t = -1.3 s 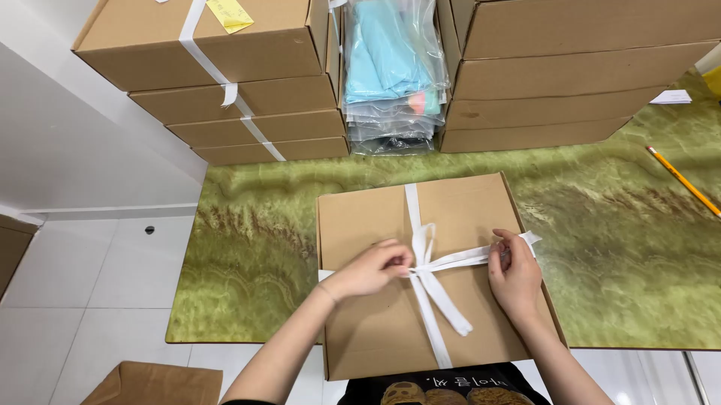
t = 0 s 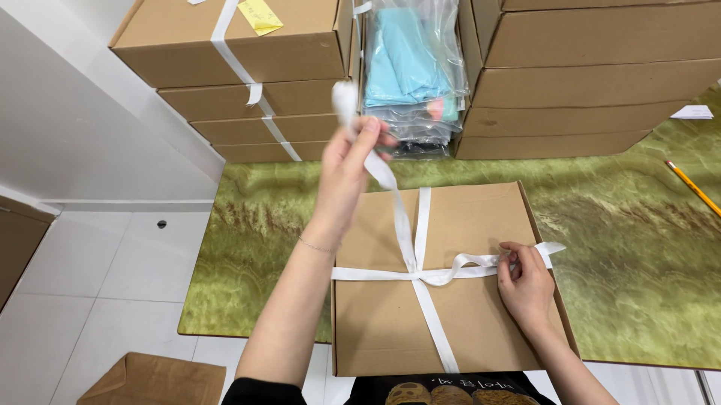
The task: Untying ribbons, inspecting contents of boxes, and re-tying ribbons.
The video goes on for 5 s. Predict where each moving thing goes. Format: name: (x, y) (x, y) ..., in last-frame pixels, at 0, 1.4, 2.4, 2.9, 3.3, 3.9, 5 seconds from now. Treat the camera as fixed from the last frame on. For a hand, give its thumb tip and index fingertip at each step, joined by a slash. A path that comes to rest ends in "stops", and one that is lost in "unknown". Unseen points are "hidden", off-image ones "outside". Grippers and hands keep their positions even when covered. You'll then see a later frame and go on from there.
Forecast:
white ribbon: (415, 270) (446, 267) (532, 135) outside (412, 10) outside (533, 61)
left hand: (378, 134)/(376, 128) (228, 329)/(209, 332) (482, 135)/(528, 142) (549, 19)/outside outside (311, 77)/(295, 93) (526, 20)/(585, 51)
right hand: (505, 257)/(505, 248) (647, 189)/(636, 215) (522, 70)/(536, 82) outside/(466, 7) (583, 98)/(526, 191) outside outside

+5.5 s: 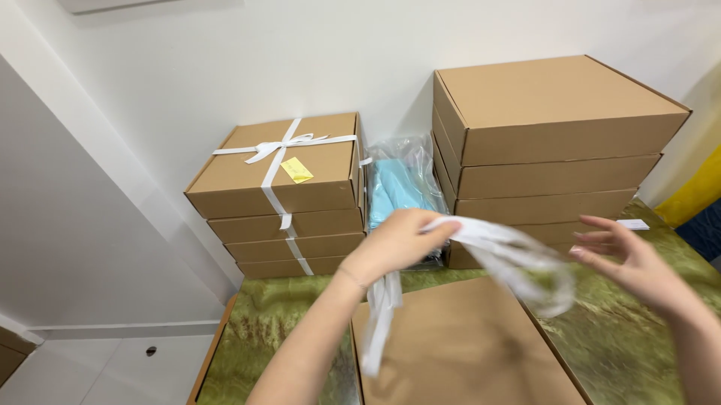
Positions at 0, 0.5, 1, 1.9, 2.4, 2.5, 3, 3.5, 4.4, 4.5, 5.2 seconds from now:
white ribbon: (473, 236) (540, 322) (633, 296) (624, 249) (588, 199) (588, 199) (623, 196) stops
flat brown cardboard box: (462, 351) (462, 351) (462, 351) (462, 351) (462, 351) (462, 351) (462, 351) (462, 351) (459, 373) (457, 371) (381, 393)
left hand: (457, 224)/(426, 240) (522, 217)/(514, 244) (600, 316)/(584, 297) (657, 280)/(644, 276) unknown
right hand: (576, 257)/(577, 221) (535, 290)/(530, 314) (673, 226)/(652, 254) (629, 254)/(619, 256) (579, 216)/(572, 205) (581, 212)/(574, 201) (663, 210)/(662, 203) (696, 272)/(696, 258) (577, 395)/(569, 404) (576, 395)/outside (488, 369)/(492, 365)

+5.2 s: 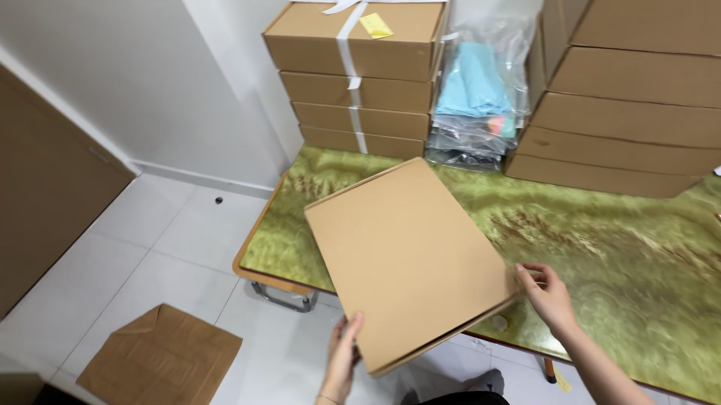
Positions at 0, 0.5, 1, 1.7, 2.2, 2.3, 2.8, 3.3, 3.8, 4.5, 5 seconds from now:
flat brown cardboard box: (408, 264) (360, 249) (361, 240) (493, 264) (541, 291) (548, 293) (560, 224) (552, 216) (563, 210) stops
orange garment in clear plastic bag: hidden hidden hidden hidden hidden hidden (526, 278) (528, 277) (521, 284) (519, 291) (534, 282)
left hand: (360, 317)/(354, 312) (300, 362)/(308, 359) (285, 326)/(289, 336) (398, 304)/(398, 306) (455, 337)/(449, 350) (458, 323)/(454, 340) (510, 86)/(496, 65) (487, 247)/(478, 268) (496, 308)/(484, 303) (489, 224)/(462, 243) (469, 199)/(462, 228)
right hand: (518, 268)/(521, 268) (380, 339)/(381, 334) (435, 234)/(449, 232) (622, 338)/(607, 348) (697, 379)/(660, 389) (700, 383)/(671, 390) (632, 332)/(642, 325) (655, 318)/(658, 306) (586, 305)/(608, 284) (610, 239)/(596, 266) (627, 235)/(617, 236)

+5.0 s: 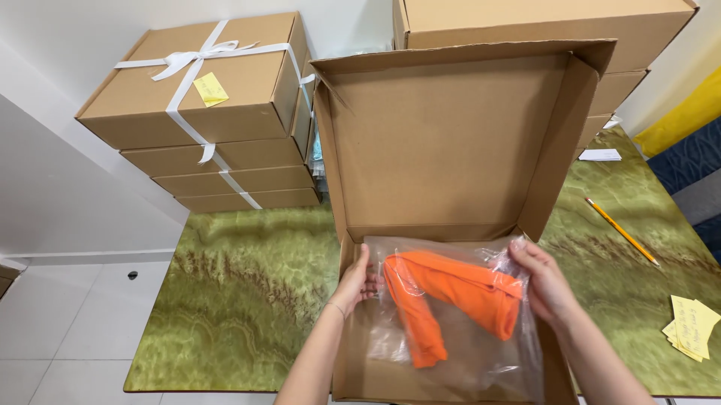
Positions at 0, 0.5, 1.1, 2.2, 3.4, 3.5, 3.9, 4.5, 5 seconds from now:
orange garment in clear plastic bag: (451, 306) (456, 265) (436, 248) (431, 333) (442, 321) (443, 318) (388, 282) (191, 228) (243, 307)
left hand: (365, 243)/(373, 267) (349, 244)/(352, 250) (329, 214)/(341, 226) (422, 371)/(412, 333) (419, 343)/(400, 310) (420, 338)/(398, 302) (331, 375)/(348, 350) (170, 338)/(193, 322) (242, 347)/(247, 334)
right hand: (512, 248)/(505, 249) (585, 218)/(581, 223) (564, 216)/(564, 220) (520, 350)/(522, 337) (482, 291)/(478, 287) (473, 282)/(467, 273) (379, 274)/(372, 260) (196, 271)/(170, 276) (275, 377)/(269, 361)

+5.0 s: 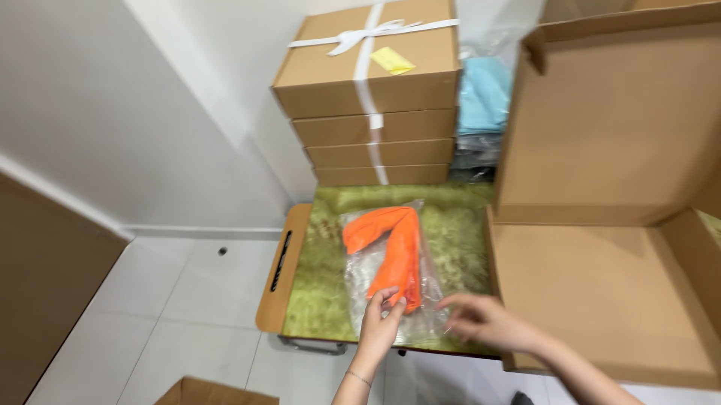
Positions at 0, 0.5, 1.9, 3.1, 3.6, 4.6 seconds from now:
flat brown cardboard box: (597, 231) (597, 231) (615, 293) (690, 228) (674, 243) (610, 250)
left hand: (403, 299)/(399, 290) (517, 195)/(498, 176) (522, 351)/(501, 347) (581, 240)/(537, 209) (566, 227)/(550, 203) (537, 300)/(510, 292)
right hand: (448, 326)/(437, 312) outside outside outside outside outside

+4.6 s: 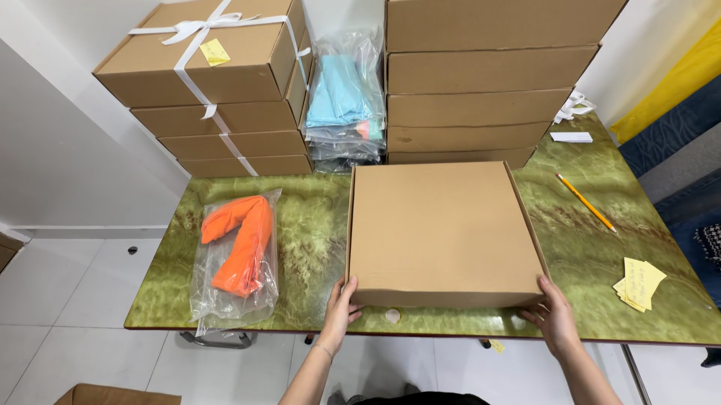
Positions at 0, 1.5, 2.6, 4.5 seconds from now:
flat brown cardboard box: (442, 233) outside (399, 52) (399, 52)
orange garment in clear plastic bag: (237, 256) (237, 256) (237, 256) (299, 99)
left hand: (352, 280)/(348, 275) outside (219, 297)/(220, 285) (305, 121)/(316, 115)
right hand: (542, 280)/(537, 275) outside/(622, 4) (349, 277)/(345, 275) (358, 166)/(367, 147)

